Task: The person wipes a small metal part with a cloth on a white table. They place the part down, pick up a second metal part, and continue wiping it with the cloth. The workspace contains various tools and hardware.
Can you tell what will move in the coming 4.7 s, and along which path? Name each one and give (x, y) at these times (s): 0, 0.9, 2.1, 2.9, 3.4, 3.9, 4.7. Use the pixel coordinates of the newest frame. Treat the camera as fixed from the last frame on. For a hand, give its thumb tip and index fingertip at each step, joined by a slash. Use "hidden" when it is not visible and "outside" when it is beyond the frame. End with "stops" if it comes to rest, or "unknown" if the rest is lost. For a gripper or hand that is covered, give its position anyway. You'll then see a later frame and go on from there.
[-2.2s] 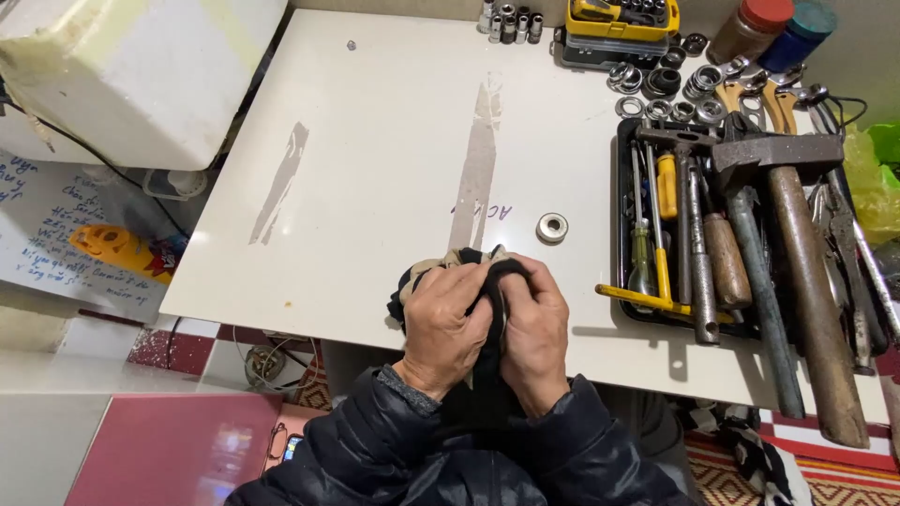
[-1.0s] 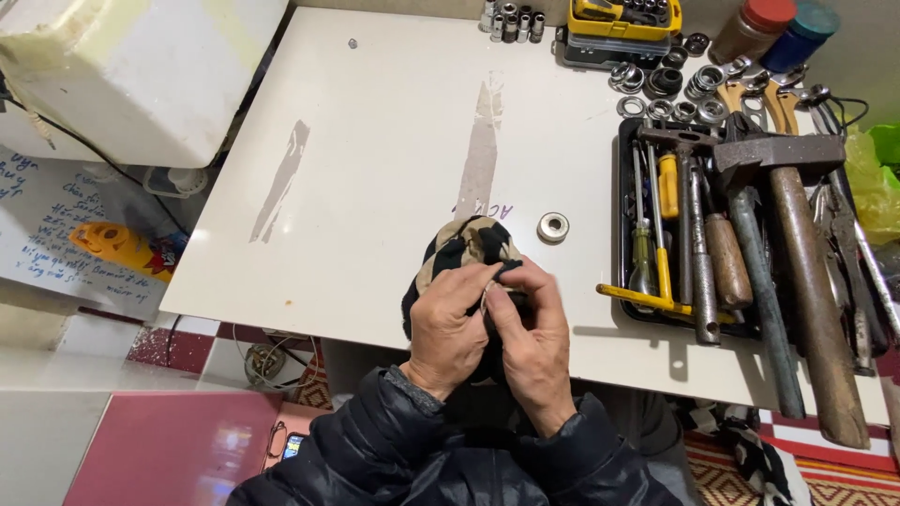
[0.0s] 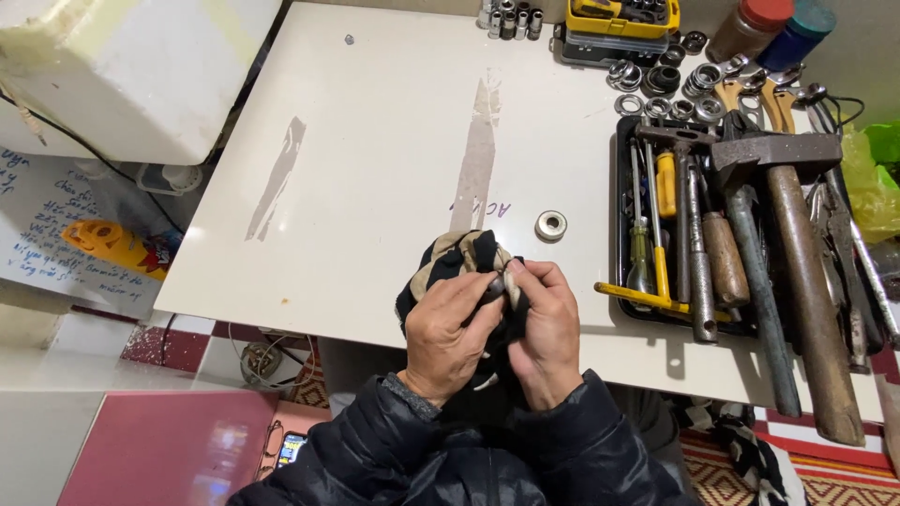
black and beige patterned cloth: (464, 274) (457, 270) (488, 282) (479, 270) (484, 270) (482, 264) (480, 278)
dark metal ring: (496, 285) hidden (478, 268) hidden hidden hidden hidden
left hand: (500, 293)/(496, 272) (479, 293)/(472, 261) (485, 280)/(482, 258) (481, 282)/(481, 266) (484, 290)/(485, 272) (484, 283)/(489, 264) (489, 296)/(487, 276)
right hand: (513, 263)/(518, 268) (490, 266)/(484, 260) (511, 267)/(505, 265) (483, 277)/(488, 266) (495, 268)/(503, 265) (491, 283)/(492, 261) (506, 270)/(497, 266)

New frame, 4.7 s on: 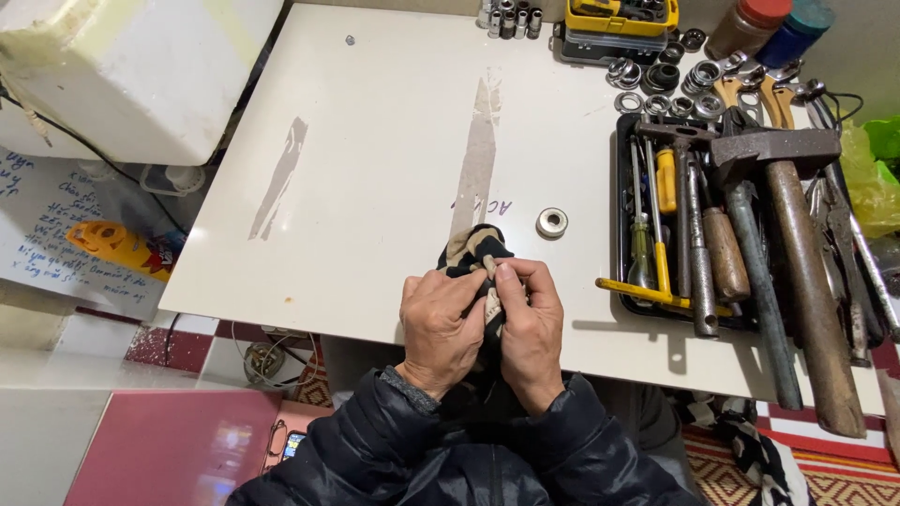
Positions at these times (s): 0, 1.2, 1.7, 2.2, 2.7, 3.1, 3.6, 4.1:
black and beige patterned cloth: (481, 274) (505, 290) (490, 274) (499, 286) (492, 288) (507, 278) (507, 314) (508, 323)
dark metal ring: hidden (489, 273) (491, 279) (493, 285) (498, 286) (502, 288) (507, 290) (512, 293)
left hand: (491, 291)/(488, 272) (497, 283)/(489, 263) (483, 284)/(486, 285) (495, 295)/(494, 275) (499, 296)/(501, 277) (497, 292)/(505, 281) (511, 291)/(515, 275) (518, 297)/(517, 281)
right hand: (507, 265)/(498, 262) (525, 269)/(531, 260) (508, 274)/(501, 245) (532, 269)/(506, 273) (523, 252)/(499, 279) (509, 264)/(515, 244) (535, 259)/(503, 266) (526, 256)/(505, 259)

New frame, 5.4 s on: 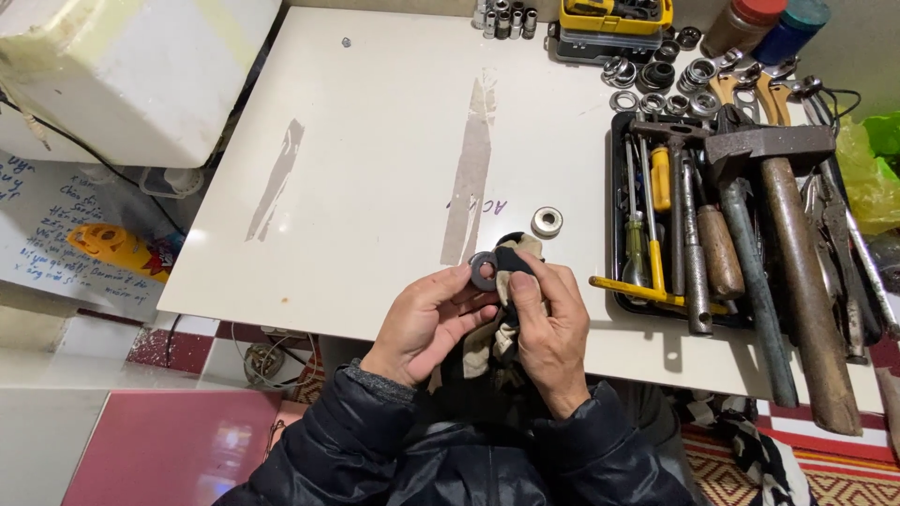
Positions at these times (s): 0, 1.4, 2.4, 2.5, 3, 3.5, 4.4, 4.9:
black and beige patterned cloth: (503, 306) (494, 318) (505, 343) (508, 340) (510, 312) (492, 311) (505, 336) (503, 342)
dark metal ring: (485, 270) (493, 279) (496, 279) (481, 269) (474, 265) (489, 285) (505, 281) (505, 290)
left hand: (467, 266)/(487, 272) (490, 275)/(494, 269) (516, 300)/(494, 262) (506, 280)/(477, 259) (465, 240)/(476, 263) (490, 274)/(501, 262) (509, 286)/(507, 269) (506, 301)/(516, 284)
right hand: (517, 273)/(517, 248) (504, 294)/(505, 284) (518, 276)/(503, 275) (527, 270)/(514, 274) (542, 274)/(533, 256) (499, 297)/(492, 277) (510, 295)/(518, 264) (522, 299)/(513, 292)

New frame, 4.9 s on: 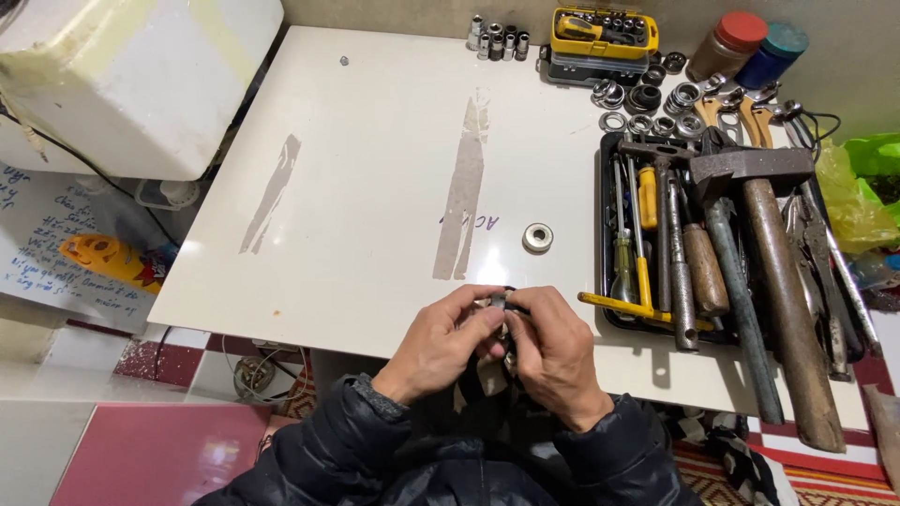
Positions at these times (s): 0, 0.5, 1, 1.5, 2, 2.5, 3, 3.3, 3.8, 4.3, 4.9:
black and beige patterned cloth: (495, 354) (509, 360) (508, 352) (507, 368) (501, 357) (514, 360) (507, 361) (512, 366) (505, 362) (514, 373) (503, 353)
dark metal ring: (498, 302) (504, 306) (501, 311) (505, 307) (507, 309) (512, 301) (507, 302) (509, 310) stops
left hand: (498, 314)/(509, 297) (501, 324)/(510, 288) (497, 288)/(506, 327) (505, 325)/(513, 286) (508, 295)/(498, 326) (515, 321)/(524, 282) (513, 318)/(517, 288) (516, 327)/(524, 292) (515, 319)/(519, 295) (527, 333)/(531, 292) (510, 313)/(518, 301)
right hand: (514, 312)/(505, 304) (517, 309)/(512, 300) (523, 327)/(516, 301) (512, 312)/(511, 305) (528, 322)/(513, 304) (536, 313)/(522, 286) (523, 313)/(518, 285) (526, 317)/(513, 284) (528, 320)/(512, 292) (528, 319)/(520, 288) (528, 326)/(521, 303)

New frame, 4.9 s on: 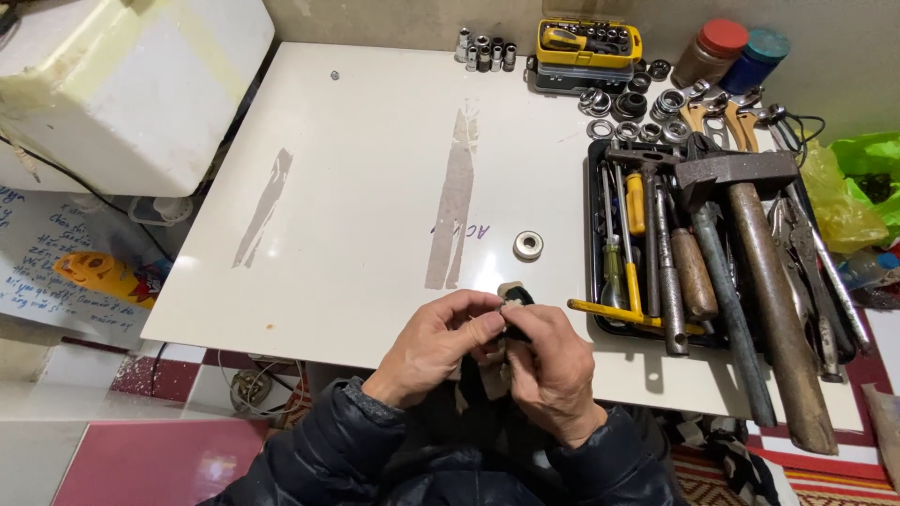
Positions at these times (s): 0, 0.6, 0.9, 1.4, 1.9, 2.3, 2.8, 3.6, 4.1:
dark metal ring: (503, 315) (509, 312) (506, 316) (480, 294) (494, 312) (496, 308) (483, 329) (479, 331) (485, 323)
left hand: (500, 320)/(508, 308) (513, 332)/(517, 301) (504, 324)/(513, 301) (470, 286)/(486, 277) (495, 306)/(491, 307) (510, 326)/(497, 285) (484, 307)/(477, 328) (477, 311)/(481, 322) (489, 339)/(496, 306)
right hand: (518, 333)/(510, 310) (521, 331)/(515, 303) (523, 340)/(515, 308) (533, 314)/(541, 297) (516, 318)/(518, 291) (509, 307)/(511, 288) (488, 331)/(486, 317) (497, 339)/(493, 312) (505, 324)/(506, 298)

